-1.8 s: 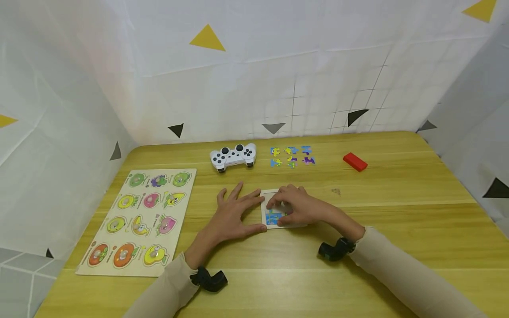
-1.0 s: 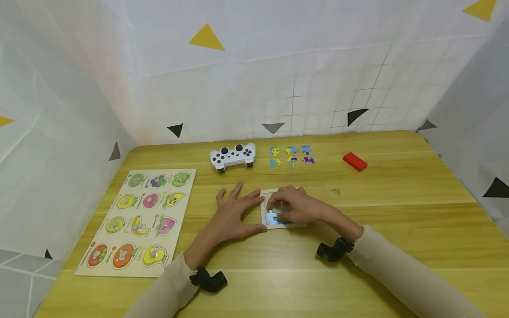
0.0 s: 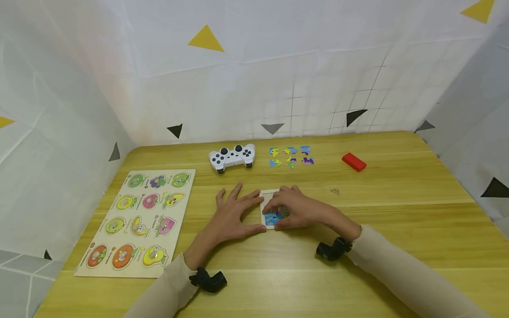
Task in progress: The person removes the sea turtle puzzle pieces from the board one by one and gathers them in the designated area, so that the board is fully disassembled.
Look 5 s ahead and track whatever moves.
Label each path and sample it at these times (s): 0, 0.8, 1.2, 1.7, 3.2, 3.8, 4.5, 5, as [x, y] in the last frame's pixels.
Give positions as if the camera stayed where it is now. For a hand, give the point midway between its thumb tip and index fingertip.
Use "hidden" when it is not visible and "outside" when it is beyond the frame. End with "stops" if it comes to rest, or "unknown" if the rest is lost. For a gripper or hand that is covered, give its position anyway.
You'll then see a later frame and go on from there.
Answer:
blue corner puzzle piece: [271, 219] [274, 209] [276, 195] [276, 184] [277, 179] stops
right hand: [274, 223] [278, 210] [280, 195] [281, 185] [281, 180] [281, 179] [282, 176] [286, 190]

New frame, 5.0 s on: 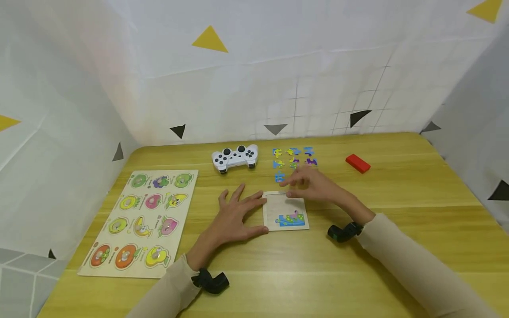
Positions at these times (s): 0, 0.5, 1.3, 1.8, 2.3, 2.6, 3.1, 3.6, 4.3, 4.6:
blue and green puzzle piece: [285, 220] [285, 220] [285, 220] [284, 221] [284, 221] [285, 221] [285, 221] [285, 221] [286, 216] [290, 208]
right hand: [289, 191] [288, 206] [287, 222] [288, 224] [288, 224] [288, 224] [288, 224] [287, 224] [288, 219] [293, 211]

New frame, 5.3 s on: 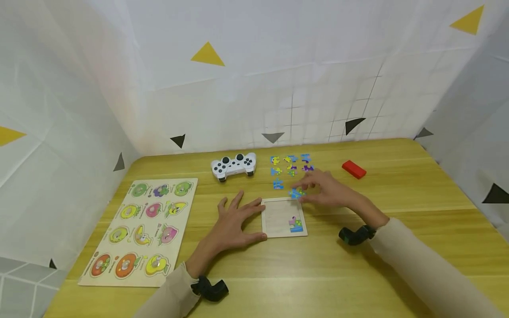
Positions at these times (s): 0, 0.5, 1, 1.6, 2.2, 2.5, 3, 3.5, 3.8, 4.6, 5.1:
blue and green puzzle piece: [297, 193] [295, 189] [293, 187] stops
right hand: [301, 195] [300, 189] [298, 189] [297, 186] [297, 185] [296, 185] [297, 183] [299, 191] [297, 198] [296, 216] [297, 227]

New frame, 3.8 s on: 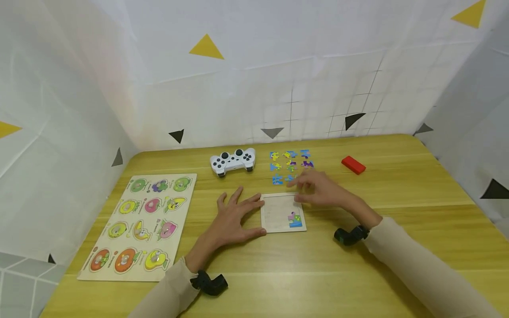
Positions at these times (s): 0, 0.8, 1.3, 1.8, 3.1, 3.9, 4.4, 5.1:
pink, green and blue puzzle piece: [295, 220] [295, 220] [295, 221] [295, 221] [295, 221] [302, 203] [312, 183] [312, 180]
right hand: [296, 194] [296, 212] [296, 223] [297, 225] [297, 225] [305, 205] [316, 184] [315, 181]

